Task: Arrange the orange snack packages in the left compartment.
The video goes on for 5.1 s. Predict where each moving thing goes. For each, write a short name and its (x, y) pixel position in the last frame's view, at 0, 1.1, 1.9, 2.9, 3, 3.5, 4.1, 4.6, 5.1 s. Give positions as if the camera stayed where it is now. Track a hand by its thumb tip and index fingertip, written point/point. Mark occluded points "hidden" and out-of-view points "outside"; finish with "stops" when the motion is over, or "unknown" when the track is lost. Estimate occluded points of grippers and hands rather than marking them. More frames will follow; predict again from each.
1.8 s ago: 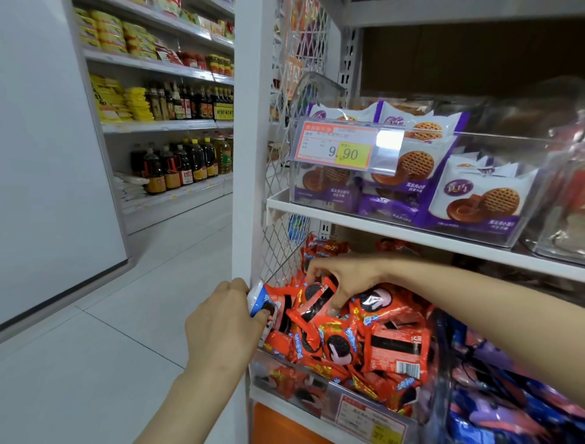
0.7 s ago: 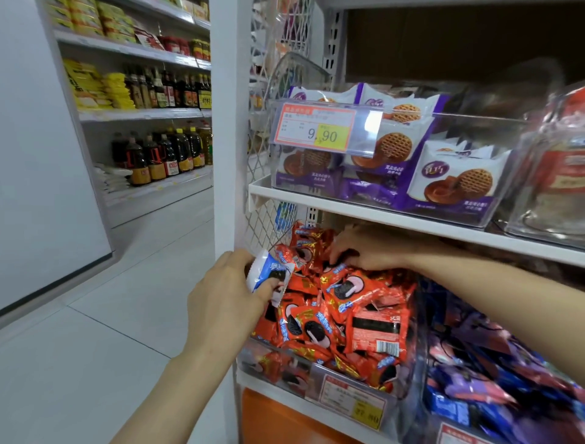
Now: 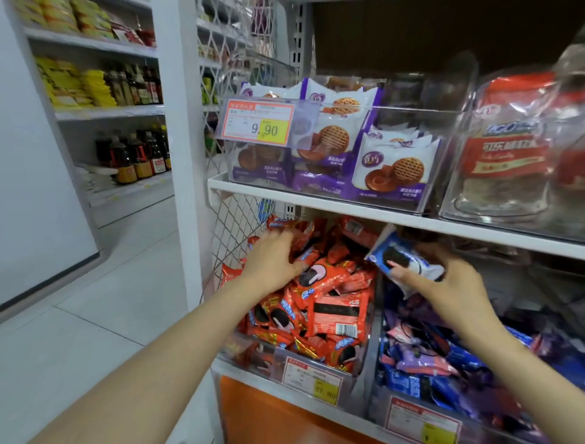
blue and white cookie packet: (402, 260) (396, 267) (398, 267) (418, 263) (422, 263) (421, 262) (424, 258) (418, 263) (418, 261)
left hand: (305, 261)/(301, 231) (308, 251)/(316, 219) (346, 259)/(329, 244) (323, 247)/(328, 236) (314, 240)/(318, 231) (293, 220)/(289, 211) (361, 255)/(371, 234) (344, 256)/(341, 241) (363, 267)/(370, 250)
right hand: (390, 267)/(404, 253) (387, 273)/(399, 257) (387, 275)/(402, 256) (407, 270)/(423, 257) (410, 271)/(424, 255) (414, 269)/(427, 257) (413, 259)/(427, 249) (408, 266)/(420, 249) (403, 264)/(418, 254)

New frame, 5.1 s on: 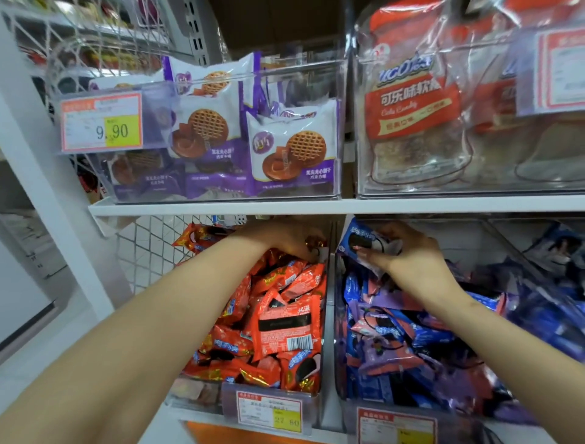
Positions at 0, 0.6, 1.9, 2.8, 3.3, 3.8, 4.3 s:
blue and white cookie packet: (367, 244) (363, 244) (358, 250) (373, 238) (375, 239) (375, 239) (380, 241)
left hand: (318, 260)/(325, 239) (305, 219)/(307, 221) (344, 250)/(348, 233) unknown
right hand: (352, 250)/(367, 235) (360, 258)/(370, 237) (349, 265)/(368, 239) (365, 248)/(379, 225) (366, 248)/(382, 226) stops

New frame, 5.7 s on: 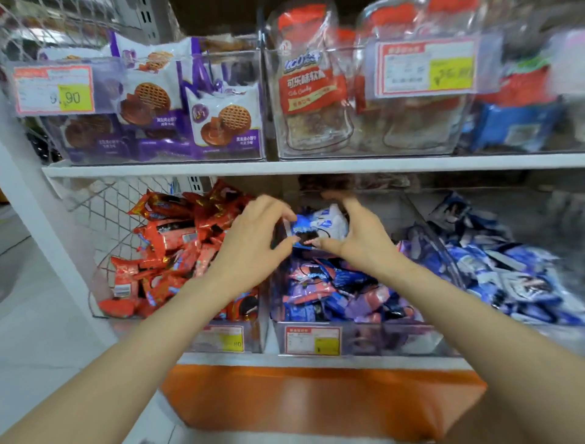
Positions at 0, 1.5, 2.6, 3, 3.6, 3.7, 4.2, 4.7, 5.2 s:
orange snack packet with black stripe and barcode: (229, 268) (229, 268) (222, 235) (229, 229) hidden hidden hidden hidden hidden
left hand: (294, 238)/(292, 221) (217, 247)/(220, 232) (220, 242)/(215, 219) (236, 283)/(238, 251) (232, 257)/(220, 242) (231, 250)/(219, 235) (234, 244)/(226, 229) (229, 278)/(226, 260) (227, 248)/(222, 250)
right hand: (310, 240)/(325, 195) (304, 252)/(295, 237) (231, 241)/(233, 210) (236, 237)/(237, 204) (235, 232)/(235, 205) (230, 236)/(231, 204) (228, 243)/(232, 197) (228, 240)/(233, 195) (229, 237)/(235, 194)

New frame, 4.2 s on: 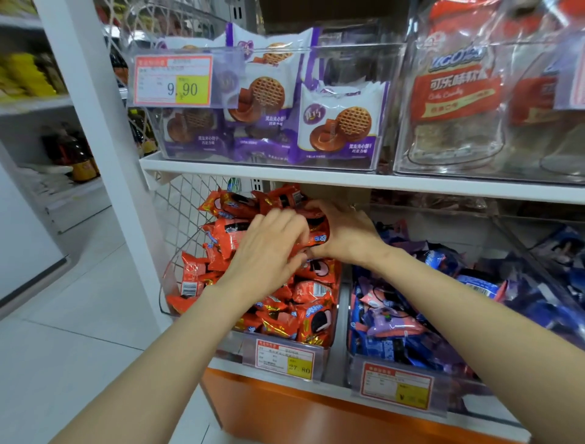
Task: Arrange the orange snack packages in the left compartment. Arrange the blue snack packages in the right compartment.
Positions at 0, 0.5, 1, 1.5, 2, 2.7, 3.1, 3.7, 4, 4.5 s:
left hand: (309, 258)/(305, 241) (297, 292)/(293, 271) (298, 260)/(292, 260) (318, 317)/(299, 304) (291, 277)/(306, 270) (295, 263)/(286, 248) (341, 234)/(334, 233) (440, 289)/(411, 258) (475, 285)/(468, 267) outside
right hand: (298, 253)/(306, 204) (299, 250)/(307, 202) (301, 248)/(309, 201) (302, 250)/(309, 202) (302, 251)/(311, 202) (305, 261)/(305, 215) (380, 230)/(380, 211) (489, 286)/(481, 266) (509, 278)/(495, 259) outside

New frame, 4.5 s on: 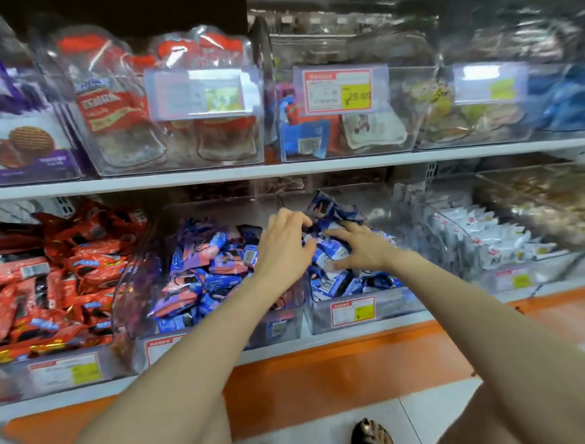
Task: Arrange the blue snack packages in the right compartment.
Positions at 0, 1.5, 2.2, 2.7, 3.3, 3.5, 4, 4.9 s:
blue cookie packet with barcode: hidden hidden hidden hidden (330, 219) (378, 251) (379, 273) (379, 273)
blue and white cookie packet: hidden hidden hidden (356, 248) (363, 230) (411, 249) (420, 264) (420, 264)
left hand: (312, 231)/(308, 216) (301, 226)/(294, 226) (314, 233)/(313, 214) (301, 234)/(315, 212) (330, 229)/(336, 205) (373, 257)/(385, 236) (341, 233)/(339, 223) (295, 226)/(294, 223)
right hand: (325, 267)/(323, 229) (307, 263)/(297, 240) (369, 258)/(359, 235) (351, 243)/(348, 232) (364, 227)/(364, 216) (418, 251)/(417, 241) (397, 238)/(395, 241) (310, 227)/(295, 228)

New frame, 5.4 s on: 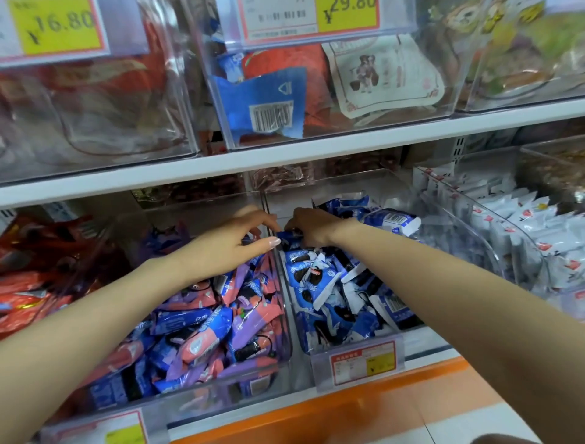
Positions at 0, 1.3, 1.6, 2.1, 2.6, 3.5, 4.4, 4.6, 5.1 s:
blue and white cookie packet: (391, 221) (391, 221) (391, 221) (391, 221) (391, 221) (400, 222) (401, 228) (404, 230) (386, 230)
blue and white cookie packet: (313, 277) (313, 277) (313, 277) (313, 277) (313, 277) (312, 282) (318, 298) (312, 298) (310, 276)
left hand: (284, 240)/(280, 234) (280, 241)/(281, 234) (279, 241)/(282, 234) (280, 242)/(282, 236) (302, 226)/(305, 218) (312, 281)/(305, 256) (321, 297)/(315, 286) (324, 299)/(311, 285) (314, 270)/(306, 248)
right hand: (300, 240)/(284, 226) (302, 246)/(295, 235) (295, 243)/(287, 233) (300, 263)/(302, 248) (295, 253)/(301, 238) (402, 231)/(403, 194) (409, 236)/(413, 216) (413, 241)/(417, 220) (398, 242)/(395, 222)

